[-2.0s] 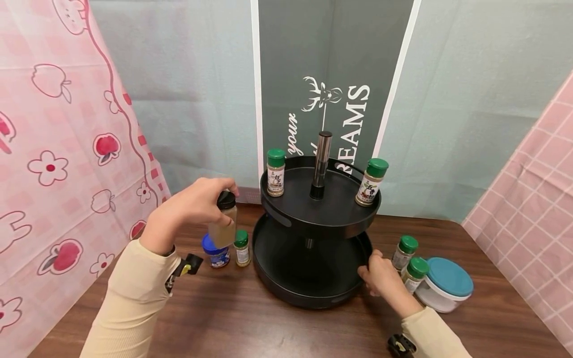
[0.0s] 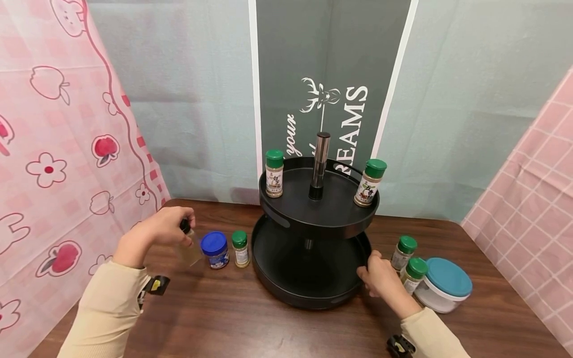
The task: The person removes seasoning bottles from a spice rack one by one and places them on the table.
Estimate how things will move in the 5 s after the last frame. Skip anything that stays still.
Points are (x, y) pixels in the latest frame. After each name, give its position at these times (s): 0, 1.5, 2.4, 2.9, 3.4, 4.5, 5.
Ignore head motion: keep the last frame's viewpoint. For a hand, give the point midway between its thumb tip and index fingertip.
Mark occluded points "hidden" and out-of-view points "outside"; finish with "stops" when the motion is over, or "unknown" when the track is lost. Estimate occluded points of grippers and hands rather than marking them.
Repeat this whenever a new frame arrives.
left hand: (193, 238) (193, 240) (194, 242) (199, 230) (207, 207) (259, 169) (274, 160)

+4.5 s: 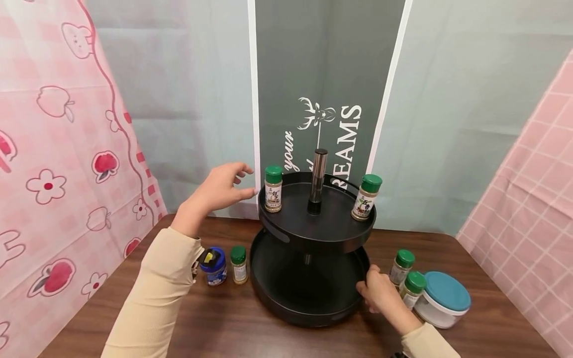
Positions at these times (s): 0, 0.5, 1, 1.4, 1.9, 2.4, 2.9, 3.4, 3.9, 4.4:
green-capped seasoning bottle: (273, 189) (273, 189) (273, 189) (274, 190) (273, 189) (269, 181) (267, 180) (257, 180) (243, 186) (231, 205)
left hand: (259, 183) (274, 174) (286, 175) (286, 176) (286, 176) (282, 167) (278, 165) (269, 165) (253, 172) (244, 192)

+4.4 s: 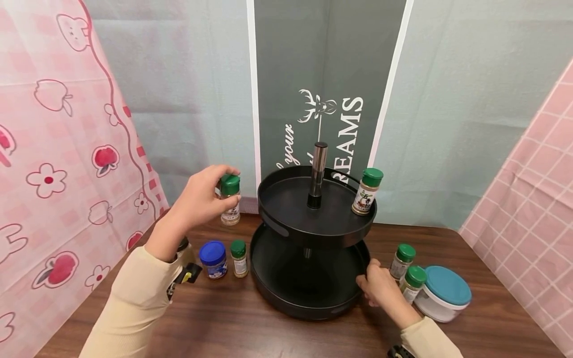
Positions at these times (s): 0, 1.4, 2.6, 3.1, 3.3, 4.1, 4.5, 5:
green-capped seasoning bottle: (230, 200) (207, 256) (190, 271) (191, 276) stops
left hand: (242, 187) (214, 250) (193, 267) (198, 273) (198, 273) (201, 265) (208, 264) (222, 260)

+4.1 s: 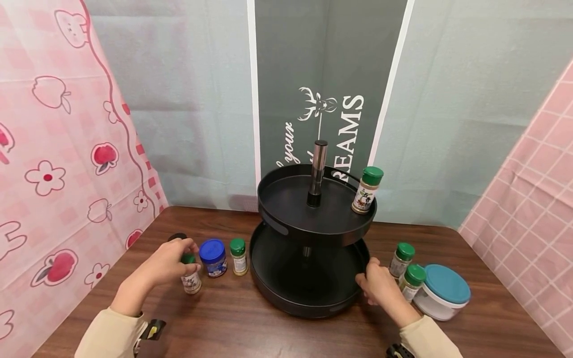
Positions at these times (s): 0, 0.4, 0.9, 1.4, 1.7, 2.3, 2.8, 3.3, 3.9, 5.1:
left hand: (200, 263) (208, 262) (221, 258) (239, 268) (249, 265) (256, 264) (262, 271) stops
right hand: (375, 272) (375, 272) (375, 272) (375, 272) (375, 272) (374, 274) (374, 274) (374, 275) (372, 273) (382, 259)

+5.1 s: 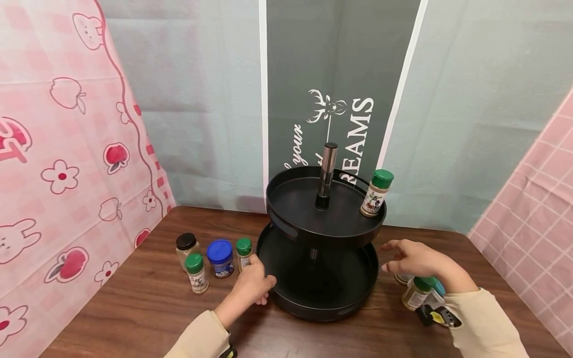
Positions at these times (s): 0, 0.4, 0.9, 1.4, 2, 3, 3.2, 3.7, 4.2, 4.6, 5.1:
green-capped seasoning bottle: (376, 193) (376, 193) (376, 193) (376, 193) (376, 193) (374, 192) (375, 192) (375, 193) (385, 189) (396, 188) (407, 197)
right hand: (391, 262) (399, 250) (408, 236) (412, 215) (412, 190) (382, 182) (375, 183) (379, 188) (392, 185) (401, 182) (413, 191)

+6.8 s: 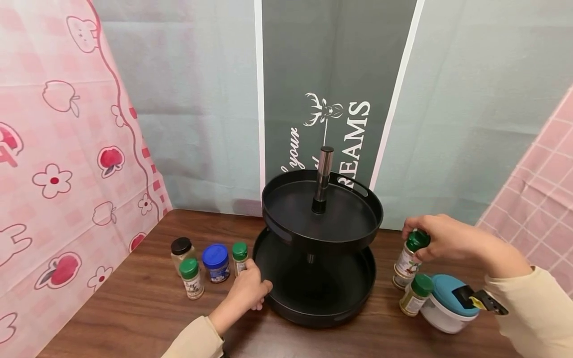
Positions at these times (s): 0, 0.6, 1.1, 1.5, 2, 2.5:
green-capped seasoning bottle: (411, 254) (403, 273) (394, 286) (391, 290) (389, 294) hidden
right hand: (418, 252) (408, 272) (399, 286) (395, 289) (394, 294) unknown

